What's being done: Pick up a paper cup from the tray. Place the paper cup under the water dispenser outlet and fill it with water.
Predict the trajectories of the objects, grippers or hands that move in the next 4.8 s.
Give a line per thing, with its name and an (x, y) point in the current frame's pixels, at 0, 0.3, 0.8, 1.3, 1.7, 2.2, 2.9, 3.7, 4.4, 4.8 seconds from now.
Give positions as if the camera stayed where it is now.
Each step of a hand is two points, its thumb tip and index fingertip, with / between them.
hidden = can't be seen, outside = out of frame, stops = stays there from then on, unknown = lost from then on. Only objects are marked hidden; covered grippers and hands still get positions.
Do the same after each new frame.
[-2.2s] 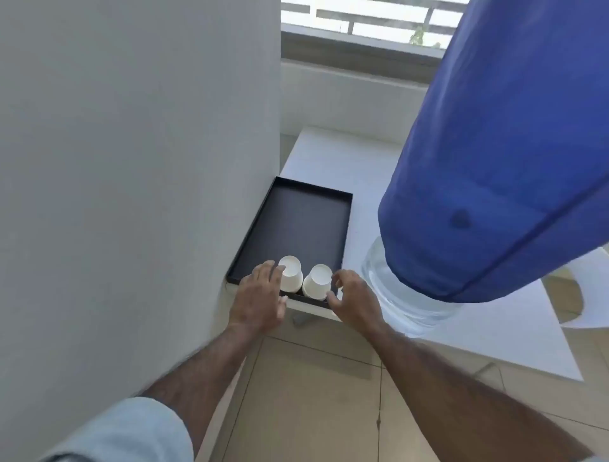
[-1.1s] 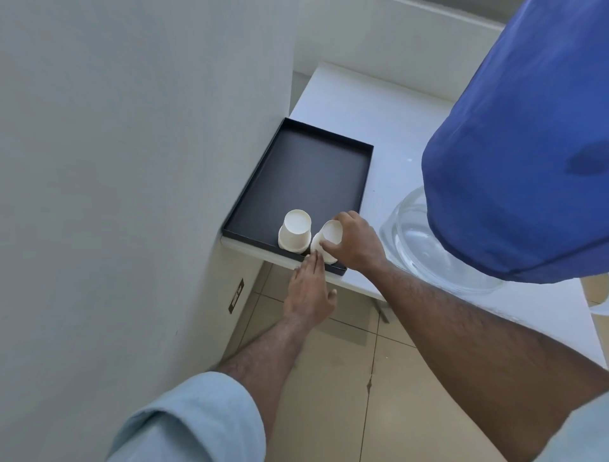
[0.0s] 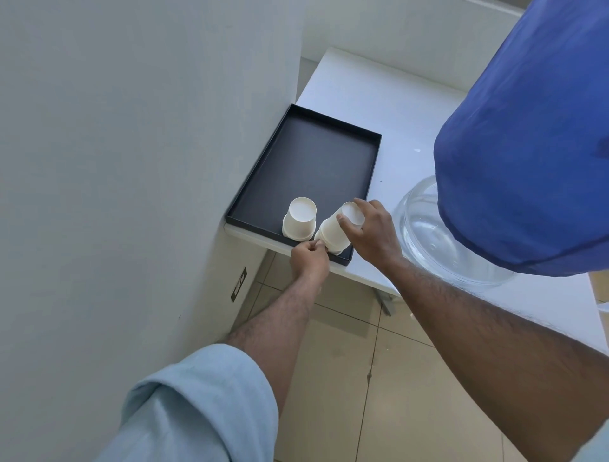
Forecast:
white paper cup: (347, 218) (347, 221) (345, 217) (369, 218) (377, 291) (391, 325) (421, 348) (410, 327) stops
left hand: (320, 242)/(328, 245) (324, 244)/(328, 248) (322, 247)/(323, 251) (320, 251)/(323, 250) (332, 256)/(339, 279) (398, 333)/(380, 300) (440, 340)/(447, 314) (433, 309)/(428, 314) (437, 305)/(437, 311) (434, 306)/(437, 311)
right hand: (341, 213)/(352, 203) (340, 217)/(352, 203) (340, 217)/(353, 194) (378, 220)/(394, 196) (377, 312)/(394, 301) (374, 343)/(396, 312) (393, 353)/(413, 335) (391, 336)/(411, 317) stops

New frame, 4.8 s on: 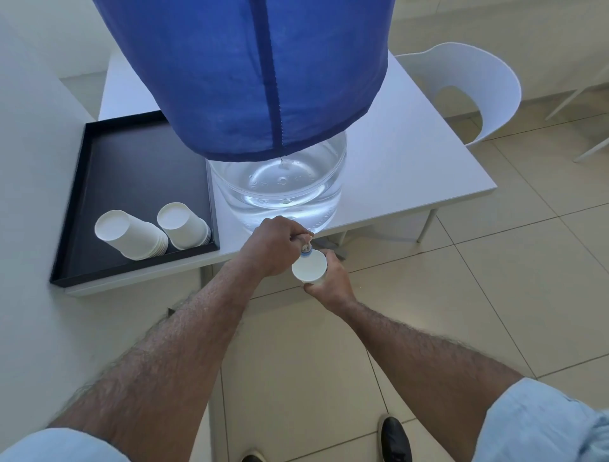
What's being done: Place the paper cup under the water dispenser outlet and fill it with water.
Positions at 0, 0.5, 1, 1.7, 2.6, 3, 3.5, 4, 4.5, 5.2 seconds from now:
left hand: (303, 235)/(313, 237) (303, 234)/(312, 237) (304, 234)/(310, 238) (304, 234)/(311, 238) (303, 233)/(310, 238) (304, 234)/(310, 237) (305, 234)/(310, 239) (301, 234)/(309, 237) (301, 234)/(309, 237) (304, 256)/(313, 247)

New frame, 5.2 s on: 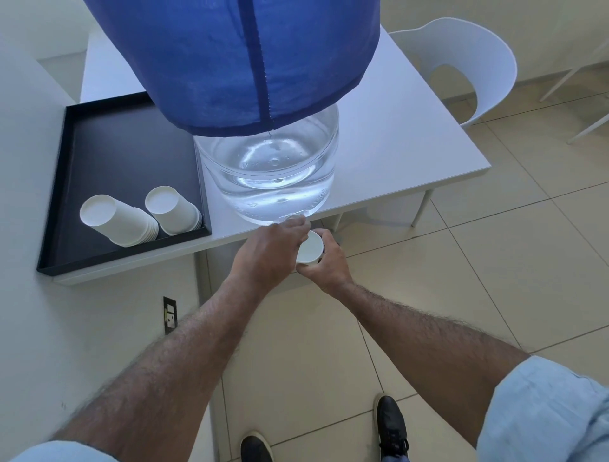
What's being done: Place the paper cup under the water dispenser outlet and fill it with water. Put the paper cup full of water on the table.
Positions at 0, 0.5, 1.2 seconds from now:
white paper cup: (310, 249) (315, 251) (373, 197)
left hand: (296, 238)/(305, 230) (276, 269)/(275, 245) (269, 318)/(264, 295)
right hand: (294, 264)/(307, 237) (304, 267)/(319, 241) (358, 217)/(379, 187)

